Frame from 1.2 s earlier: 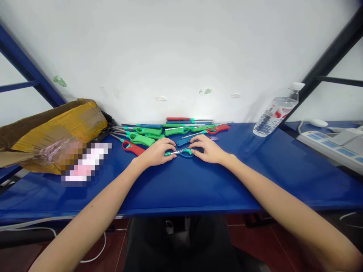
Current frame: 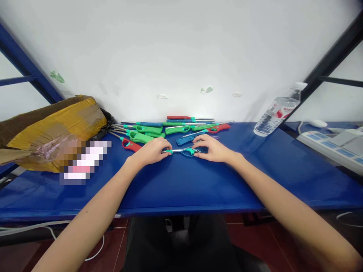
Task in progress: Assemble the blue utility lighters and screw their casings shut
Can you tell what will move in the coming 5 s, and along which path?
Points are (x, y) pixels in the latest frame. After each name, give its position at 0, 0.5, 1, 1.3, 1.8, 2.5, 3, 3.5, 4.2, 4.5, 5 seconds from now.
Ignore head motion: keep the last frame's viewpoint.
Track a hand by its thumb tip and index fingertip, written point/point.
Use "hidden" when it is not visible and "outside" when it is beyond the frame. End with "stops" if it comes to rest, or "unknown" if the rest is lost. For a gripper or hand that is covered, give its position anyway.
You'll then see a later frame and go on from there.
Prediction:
left hand: (171, 153)/(172, 153) (172, 152)/(175, 151) (173, 155)/(175, 150) (172, 153)/(175, 150) (174, 153)/(179, 149) (173, 153)/(177, 150) (172, 153)/(176, 151) (168, 153)/(172, 151) (174, 152)/(181, 143) (174, 151)/(181, 150) (176, 152)/(182, 151)
right hand: (195, 156)/(191, 151) (195, 155)/(192, 150) (194, 154)/(191, 150) (195, 155)/(191, 149) (194, 156)/(188, 148) (192, 156)/(186, 151) (192, 156)/(186, 151) (192, 156)/(186, 151) (196, 150)/(191, 142) (203, 143)/(199, 139) (204, 142)/(200, 142)

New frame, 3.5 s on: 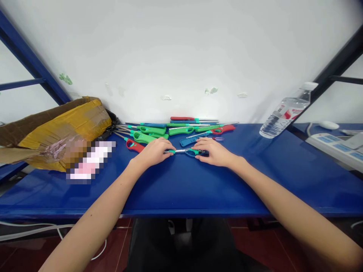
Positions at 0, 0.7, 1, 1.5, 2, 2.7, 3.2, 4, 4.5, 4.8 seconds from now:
small translucent lighter fuel tank: hidden (203, 144) (204, 143) (205, 145) (205, 144) (205, 144) (206, 146) (209, 142) (214, 147) (214, 147)
left hand: (172, 154)/(176, 152) (177, 153)/(185, 144) (178, 152)/(184, 151) stops
right hand: (196, 157)/(190, 152) (200, 151)/(195, 143) (207, 144)/(203, 140) (208, 143)/(204, 144) (210, 143)/(207, 144) (209, 144)/(205, 143) (207, 145)/(205, 144) (206, 144)/(204, 143) (207, 149)/(205, 146) (207, 150)/(206, 149)

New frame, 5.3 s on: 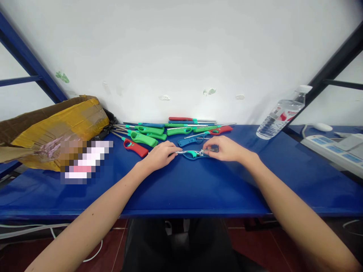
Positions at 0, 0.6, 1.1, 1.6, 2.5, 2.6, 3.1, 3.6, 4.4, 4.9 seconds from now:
small translucent lighter fuel tank: (211, 151) (211, 151) (210, 151) (203, 153) (200, 153) (200, 153) (200, 153) (199, 154) (206, 149) (203, 149)
left hand: (176, 153)/(183, 152) (185, 159)/(189, 152) (190, 160)/(188, 153) (188, 160)/(187, 154) (187, 159)/(186, 153) stops
right hand: (206, 153)/(204, 154) (206, 154)/(203, 154) (206, 153)/(204, 153) (197, 157)/(191, 154) (193, 156)/(190, 153) (193, 155)/(190, 152) (193, 156)/(188, 151) (191, 156)/(189, 154) (200, 152)/(197, 150) (201, 149)/(197, 150)

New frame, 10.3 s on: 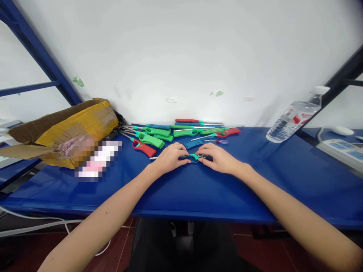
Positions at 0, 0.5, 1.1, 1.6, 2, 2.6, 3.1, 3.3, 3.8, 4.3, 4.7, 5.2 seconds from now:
small translucent lighter fuel tank: (207, 157) (205, 156) (205, 156) (213, 154) stops
right hand: (199, 160)/(194, 157) (198, 159)/(195, 157) (197, 159)/(196, 159) (208, 154)/(206, 156) (207, 156)/(205, 157) (207, 156)/(205, 158) (207, 156)/(205, 158) (206, 156)/(205, 158) (206, 156)/(204, 158) (206, 155)/(204, 158) (206, 155)/(204, 157) (208, 154)/(206, 156)

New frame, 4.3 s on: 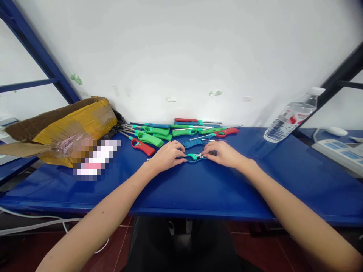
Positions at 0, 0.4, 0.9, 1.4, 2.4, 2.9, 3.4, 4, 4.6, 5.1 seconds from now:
left hand: (186, 161)/(186, 159) (186, 160)/(187, 159) (187, 159)/(189, 156) stops
right hand: (205, 155)/(203, 158) (205, 155)/(203, 157) (206, 154)/(205, 155) (207, 154)/(206, 155) (209, 154)/(207, 155) (208, 153)/(204, 151) (201, 155)/(196, 155) (201, 155)/(196, 155) (208, 154)/(206, 155) (208, 154)/(205, 155)

